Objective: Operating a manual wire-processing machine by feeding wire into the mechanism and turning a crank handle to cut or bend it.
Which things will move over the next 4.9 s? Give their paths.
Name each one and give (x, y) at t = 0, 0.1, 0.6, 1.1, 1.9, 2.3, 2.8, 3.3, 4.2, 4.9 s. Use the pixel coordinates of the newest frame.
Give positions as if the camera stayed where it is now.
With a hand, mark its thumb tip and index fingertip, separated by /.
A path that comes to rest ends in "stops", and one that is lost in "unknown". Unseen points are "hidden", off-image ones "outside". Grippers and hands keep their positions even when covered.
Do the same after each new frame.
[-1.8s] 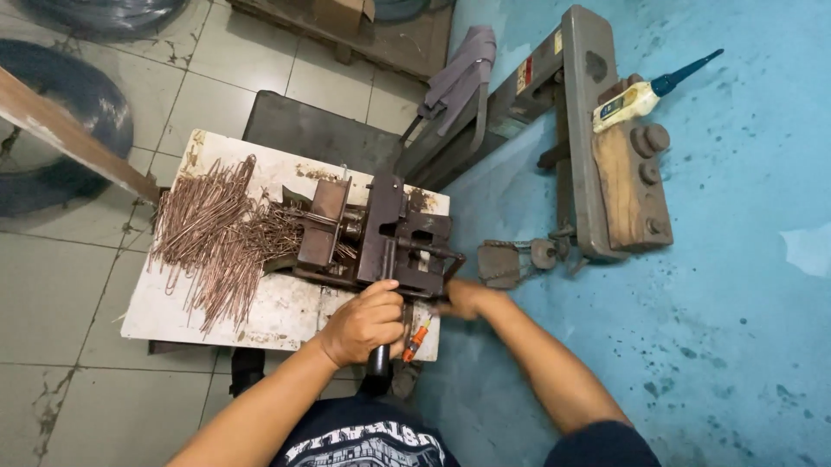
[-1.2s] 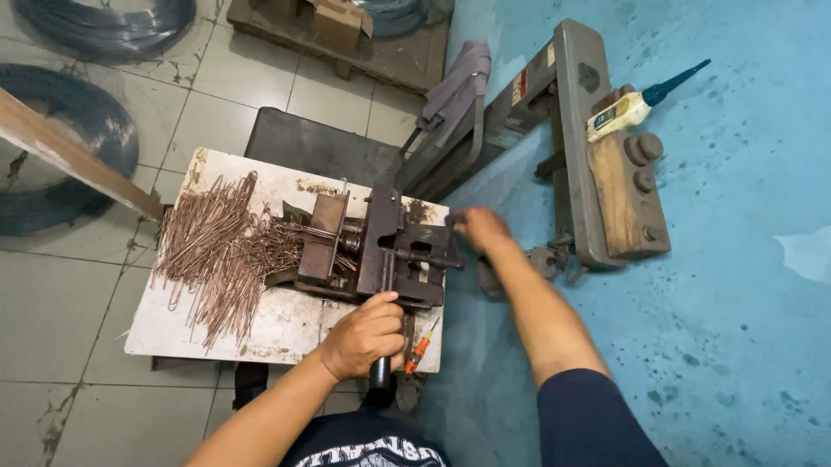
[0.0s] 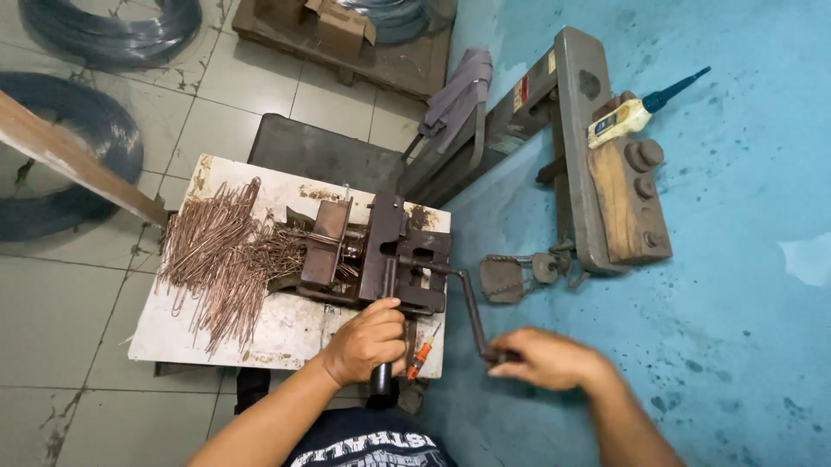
dark metal crank handle: (474, 315) (486, 282) (455, 245) (461, 301) (477, 313) (476, 305) (476, 307) (477, 310) (466, 285) (466, 285)
hinged clamp lever with black handle: (390, 279) (388, 277) (388, 274) (394, 268) (407, 127) (408, 105) stops
left hand: (409, 348)/(392, 355) (412, 357)/(395, 352) (413, 356)/(395, 351) (424, 349)/(409, 342) (429, 127)/(414, 80) (379, 198)/(384, 174) (362, 250)/(354, 230) (352, 247)/(356, 243) (242, 310)/(235, 314) (276, 338)/(271, 347)
right hand: (492, 376)/(490, 366) (526, 317)/(520, 297) (454, 231)/(458, 224) (431, 334)/(454, 359) (452, 337)/(469, 356) (450, 331)/(461, 331) (451, 335)/(465, 337) (455, 344)/(466, 356) (365, 354)/(367, 349) (268, 333)/(272, 334)

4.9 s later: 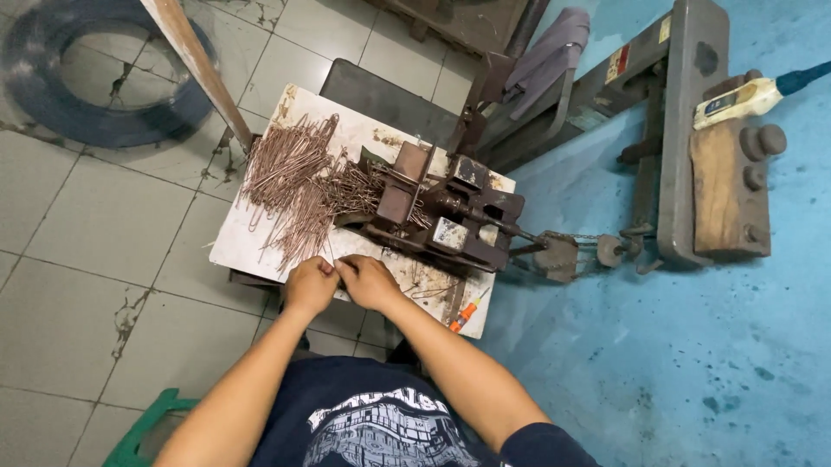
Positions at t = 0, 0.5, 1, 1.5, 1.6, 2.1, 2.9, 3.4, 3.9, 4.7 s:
U-shaped copper wire pin: (330, 257) (348, 254) (371, 260) (399, 276) (405, 274) (443, 229) (450, 197) (436, 194) hidden hidden
U-shaped copper wire pin: hidden (324, 273) (333, 259) stops
left hand: (338, 271)/(331, 278) (340, 288)/(333, 276) (327, 271)/(324, 266) (371, 266)/(371, 260) (379, 268)/(378, 265) (404, 213)/(402, 210) (423, 214)/(430, 188) (426, 213)/(420, 201) (412, 200)/(418, 192) (413, 213)/(443, 177)
right hand: (337, 262)/(338, 264) (355, 270)/(358, 275) (381, 277)/(380, 282) (422, 284)/(416, 289) (433, 283)/(428, 285) (484, 256)/(482, 249) (472, 208)/(472, 204) (412, 257)/(415, 249) (525, 271)/(546, 250) (507, 267)/(509, 261)

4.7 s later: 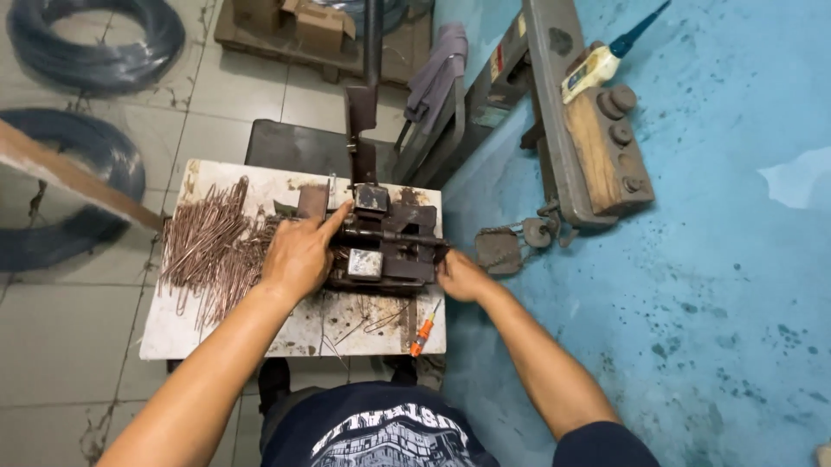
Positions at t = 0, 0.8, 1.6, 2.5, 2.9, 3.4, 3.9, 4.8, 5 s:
dark metal crank handle: (441, 253) (444, 263) (458, 260) (452, 268) (442, 235) (457, 208) (441, 276) (447, 273) (464, 230)
hinged clamp lever with black handle: (370, 84) (372, 90) (371, 249) (374, 258) (373, 254) stops
left hand: (320, 253)/(339, 211) (414, 8)/(407, 15) (398, 315)/(382, 317) (394, 320)/(381, 323) (395, 322)/(382, 323) (396, 322)/(384, 320) (400, 322)/(386, 321) stops
right hand: (442, 276)/(444, 269) (419, 312)/(430, 268) (490, 306)/(480, 280) (492, 322)/(481, 300) (439, 229)/(443, 226) (500, 203)/(496, 185) (443, 333)/(451, 323) (460, 339)/(459, 324) (500, 258)/(500, 247)

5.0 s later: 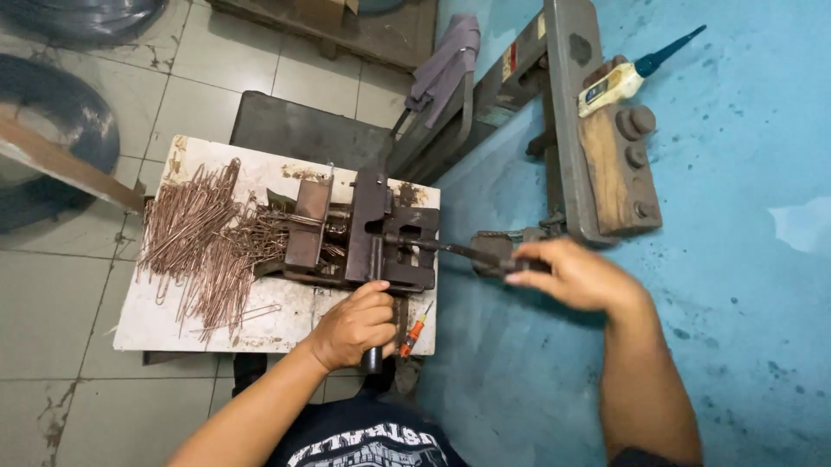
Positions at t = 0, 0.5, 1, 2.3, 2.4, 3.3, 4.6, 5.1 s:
dark metal crank handle: (478, 257) (444, 236) (457, 296) (465, 291) (463, 290) (458, 292) (463, 251) (463, 251)
hinged clamp lever with black handle: (377, 259) (376, 260) (390, 253) (384, 80) stops
U-shaped copper wire pin: (260, 311) (260, 311) (260, 311) (260, 311) (260, 311) (260, 311) (275, 316) (337, 270)
left hand: (403, 343)/(387, 335) (402, 343)/(390, 333) (438, 312)/(406, 322) (344, 218)/(346, 193) (334, 247)/(332, 227) (337, 230)/(340, 222) (279, 297)/(266, 303) (294, 264)/(285, 273)
right hand: (511, 287)/(510, 273) (438, 238)/(435, 235) (434, 332)/(461, 357) (442, 326)/(459, 326) (441, 325)/(458, 325) (434, 324)/(446, 322) (286, 342)/(285, 334) (392, 278)/(389, 276)

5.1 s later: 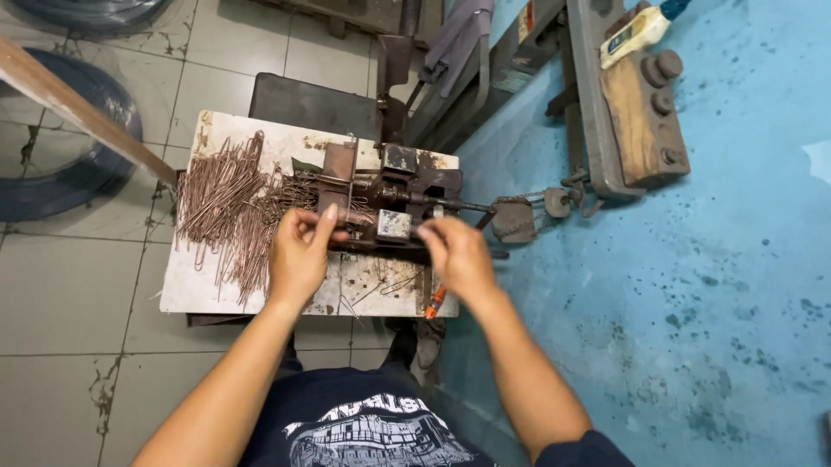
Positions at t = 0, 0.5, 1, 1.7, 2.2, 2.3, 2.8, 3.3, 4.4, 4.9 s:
dark metal crank handle: (484, 219) (484, 219) (484, 219) (482, 215) (469, 206) (473, 178) (462, 222) (465, 228) (508, 222) (467, 215)
hinged clamp lever with black handle: (405, 36) (405, 36) (405, 36) (405, 36) (405, 36) (405, 36) (405, 36) (405, 45) (403, 221) (401, 223)
U-shaped copper wire pin: (370, 223) (390, 192) (378, 190) hidden hidden hidden hidden hidden hidden hidden
left hand: (332, 214)/(323, 225) (364, 215)/(360, 182) (368, 203)/(363, 193) (351, 198)/(356, 194) (351, 217)/(365, 170) (352, 220)/(366, 173) (360, 221)/(370, 169) outside (434, 294)/(421, 294) (430, 290)/(415, 294)
right hand: (422, 230)/(419, 229) (416, 192)/(416, 191) (390, 218)/(393, 216) (476, 236)/(492, 203) (466, 223)/(468, 194) (467, 216)/(480, 170) (460, 247)/(462, 237) (447, 273)/(449, 236) (545, 250)/(538, 225) (457, 230)/(456, 223)

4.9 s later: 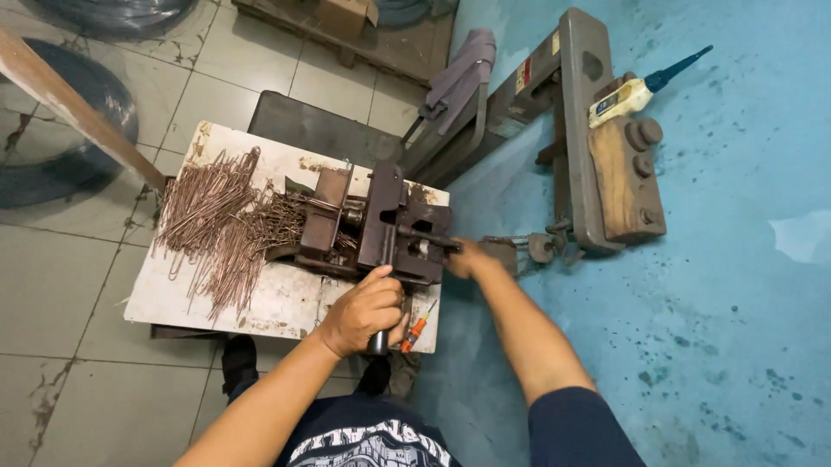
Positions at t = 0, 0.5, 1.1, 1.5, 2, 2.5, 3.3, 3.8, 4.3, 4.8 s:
dark metal crank handle: (453, 246) (490, 221) (468, 279) (456, 223) (486, 224) (448, 274) (460, 216) (453, 252) (475, 290) (474, 285)
hinged clamp lever with black handle: (388, 248) (391, 246) (390, 246) (390, 244) (388, 245) (389, 244) (393, 245) (392, 244) (426, 235) (431, 90)
left hand: (410, 318)/(394, 321) (409, 323)/(393, 322) (407, 321)/(392, 321) (406, 318)/(394, 318) (406, 320)/(391, 320) (409, 319)/(394, 319) (412, 318)/(395, 320) (410, 320)/(396, 321) (468, 257)/(438, 269) (457, 71)/(442, 30)
right hand: (442, 261)/(442, 254) (531, 225)/(529, 201) (492, 336)/(486, 324) (451, 214)/(452, 206) (530, 230)/(526, 208) (435, 321)/(444, 311) (462, 198)/(463, 185) (435, 283)/(439, 284) (454, 323)/(474, 344) (448, 312)/(460, 326)

